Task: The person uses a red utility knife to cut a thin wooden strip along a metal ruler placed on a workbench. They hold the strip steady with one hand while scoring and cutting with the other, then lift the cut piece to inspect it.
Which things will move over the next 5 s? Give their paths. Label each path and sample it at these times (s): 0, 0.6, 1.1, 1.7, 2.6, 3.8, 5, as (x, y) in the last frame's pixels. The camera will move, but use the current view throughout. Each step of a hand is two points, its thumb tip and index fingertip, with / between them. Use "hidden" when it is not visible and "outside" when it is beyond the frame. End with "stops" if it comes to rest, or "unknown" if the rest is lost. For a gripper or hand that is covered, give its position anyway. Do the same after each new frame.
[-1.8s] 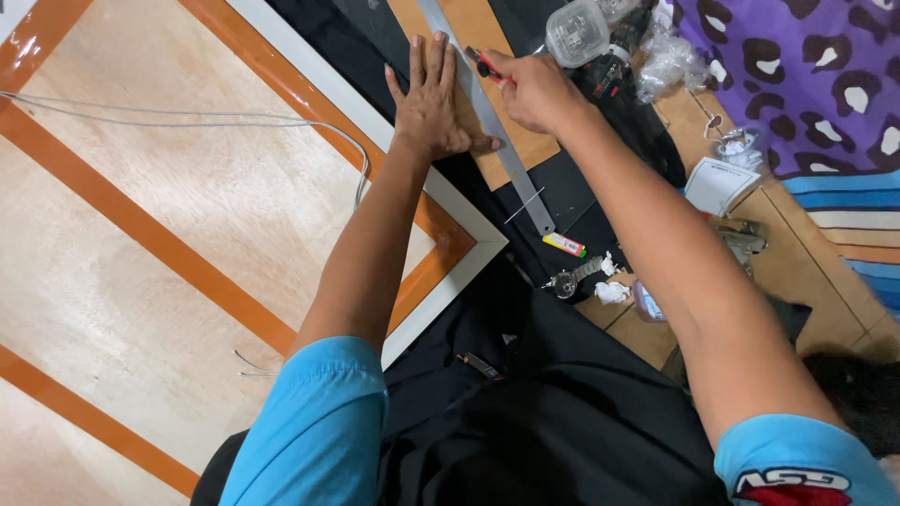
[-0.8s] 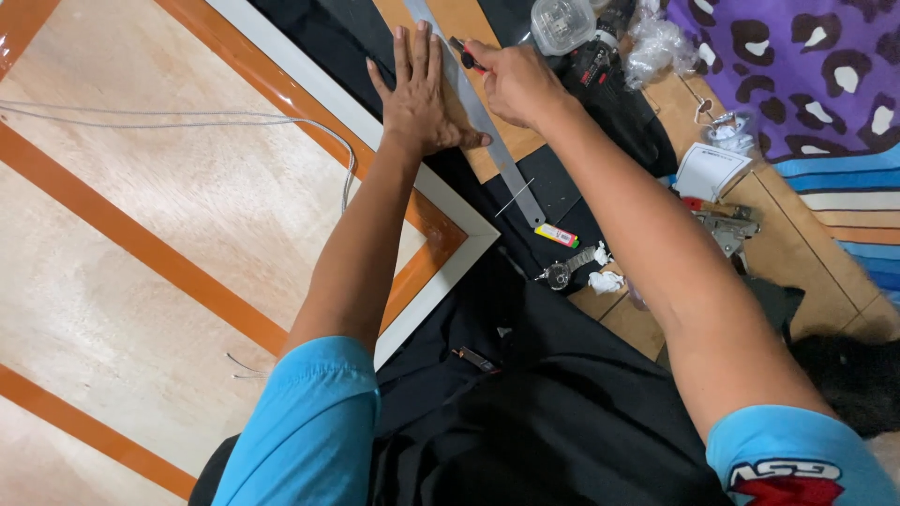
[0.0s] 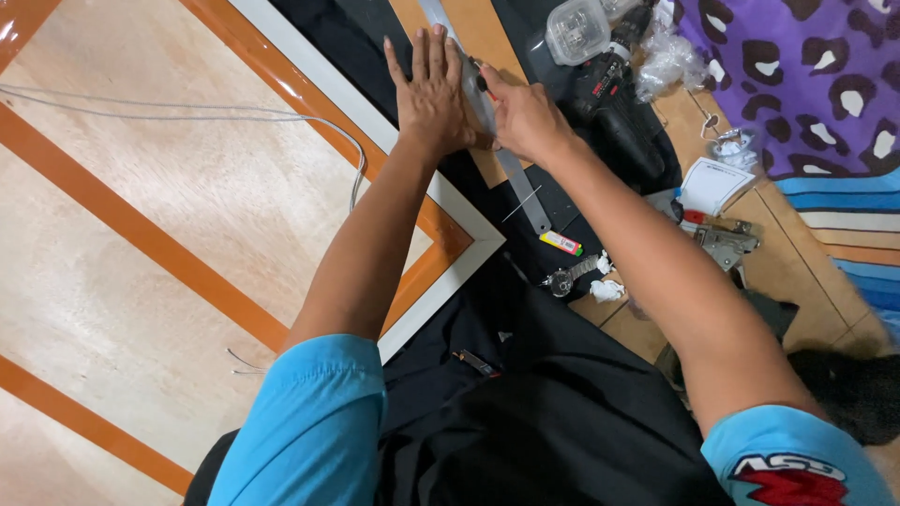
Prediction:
red utility knife: (482, 82) (488, 94) (493, 104) (509, 137) (533, 184) (557, 158) (474, 52)
metal ruler: (482, 112) (479, 108) (474, 102) (490, 112) (488, 119) (498, 125) (457, 65)
left hand: (494, 144)/(453, 41) (501, 141)/(451, 40) (499, 144)/(452, 41) (499, 147)/(454, 41) (496, 147)/(454, 40) (501, 195)/(474, 150) (456, 118)/(426, 38)
right hand: (500, 104)/(483, 66) (507, 117)/(488, 79) (511, 131)/(494, 92) (529, 161)/(509, 121) (552, 216)/(538, 174) (555, 169)/(555, 171) (483, 70)/(473, 33)

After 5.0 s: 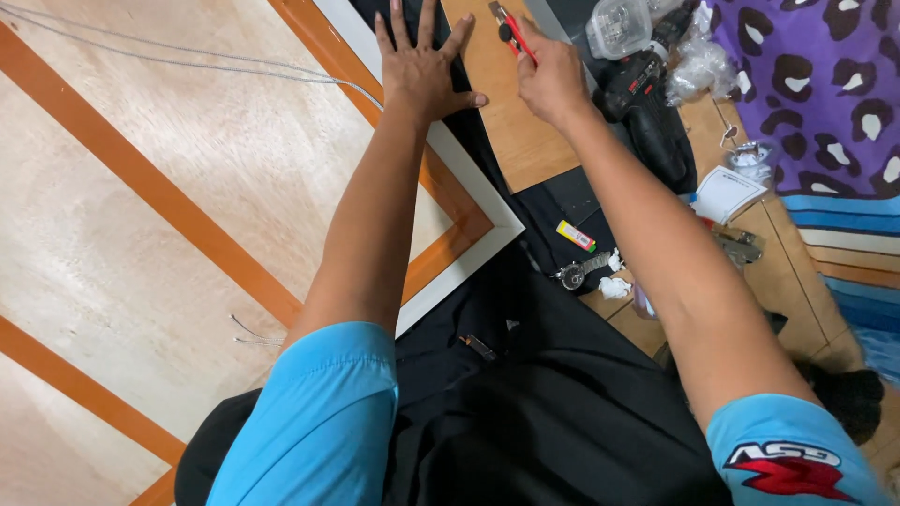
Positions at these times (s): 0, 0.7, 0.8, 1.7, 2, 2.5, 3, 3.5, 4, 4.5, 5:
red utility knife: (515, 34) (502, 34) (505, 35) (515, 60) (515, 64) (516, 65) (523, 84) (526, 94) (530, 112) (536, 127) (543, 135)
right hand: (523, 53)/(516, 14) (520, 62)/(511, 17) (521, 63)/(510, 18) (529, 85)/(520, 46) (531, 91)/(521, 51) (531, 99)/(524, 57) (541, 111)/(529, 71) (545, 125)/(532, 85) (550, 142)/(537, 103) (554, 159)/(542, 118) (562, 170)/(548, 130)

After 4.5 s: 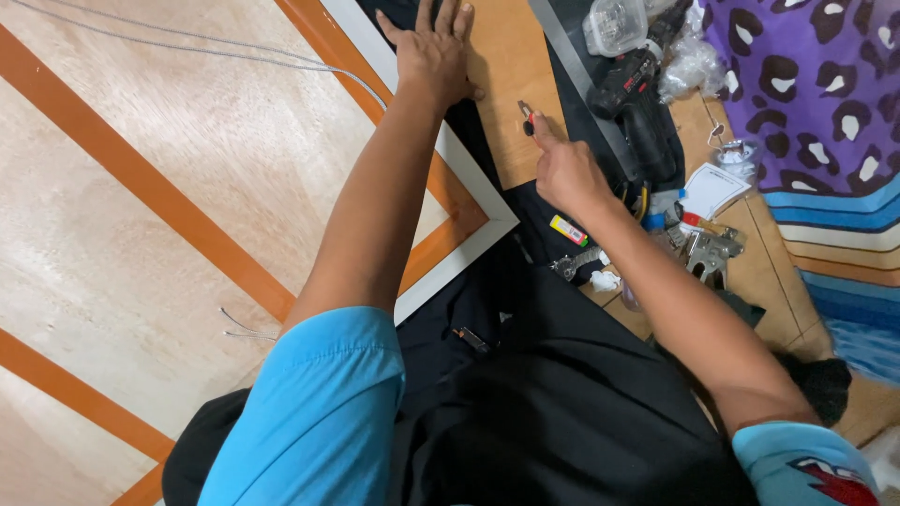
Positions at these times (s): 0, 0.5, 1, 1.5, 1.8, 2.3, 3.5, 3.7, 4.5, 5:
red utility knife: (530, 124) (537, 132) (545, 120) (545, 123) (550, 141) (560, 160) (563, 173) (563, 177) (578, 115) outside
left hand: (484, 91)/(466, 1) (483, 91)/(467, 1) (507, 114)/(499, 23) (506, 109)/(497, 24) (508, 109)/(498, 24) (505, 109)/(498, 25) (508, 112)/(500, 25) (508, 112)/(500, 25) (512, 113)/(482, 13) (510, 143)/(479, 13)
right hand: (548, 156)/(536, 115) (556, 168)/(543, 127) (565, 152)/(551, 112) (565, 156)/(552, 116) (569, 171)/(556, 132) (577, 196)/(565, 152) (575, 217)/(570, 171) (576, 217)/(570, 172) (580, 130)/(580, 86) outside/(512, 6)

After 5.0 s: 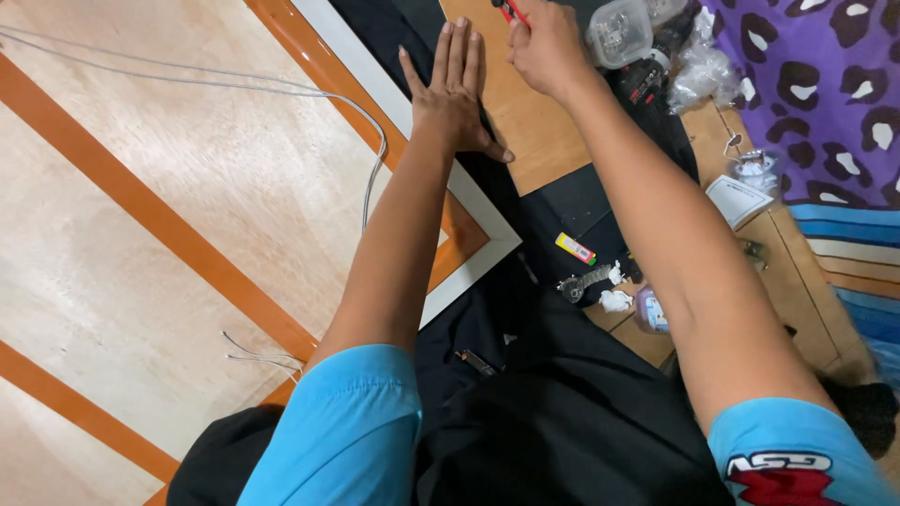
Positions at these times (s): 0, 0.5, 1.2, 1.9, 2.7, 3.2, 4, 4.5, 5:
red utility knife: (513, 10) (508, 4) (494, 5) (504, 30) (517, 63) (530, 89) (544, 126) (552, 153) (564, 186)
right hand: (514, 19)/(510, 26) (510, 11)/(507, 6) (511, 19)/(503, 16) (528, 56)/(504, 13) (539, 94)/(521, 53) (552, 118)/(533, 77) (566, 161)/(546, 120) (573, 188)/(556, 147) (586, 228)/(571, 184)

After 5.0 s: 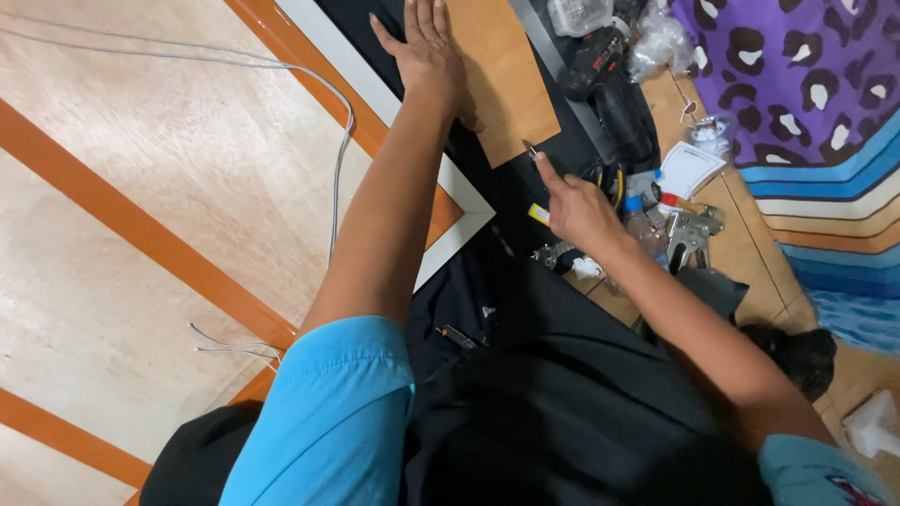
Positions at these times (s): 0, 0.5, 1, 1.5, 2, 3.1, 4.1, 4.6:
red utility knife: (534, 156) (536, 160) (574, 166) outside outside outside (488, 41) (502, 72)
right hand: (557, 197)/(541, 154) (556, 205)/(543, 164) (576, 190)/(576, 159) outside outside (487, 16)/outside (512, 72)/(492, 29) (526, 110)/(507, 69)

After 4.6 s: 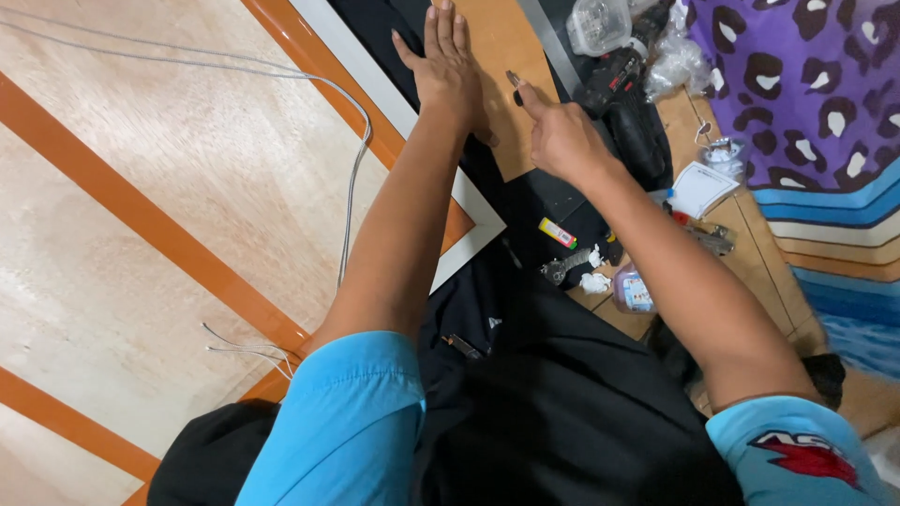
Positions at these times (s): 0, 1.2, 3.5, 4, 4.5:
red utility knife: (517, 91) (546, 174) hidden hidden hidden
right hand: (539, 130)/(522, 88) (564, 217)/(551, 171) outside unknown

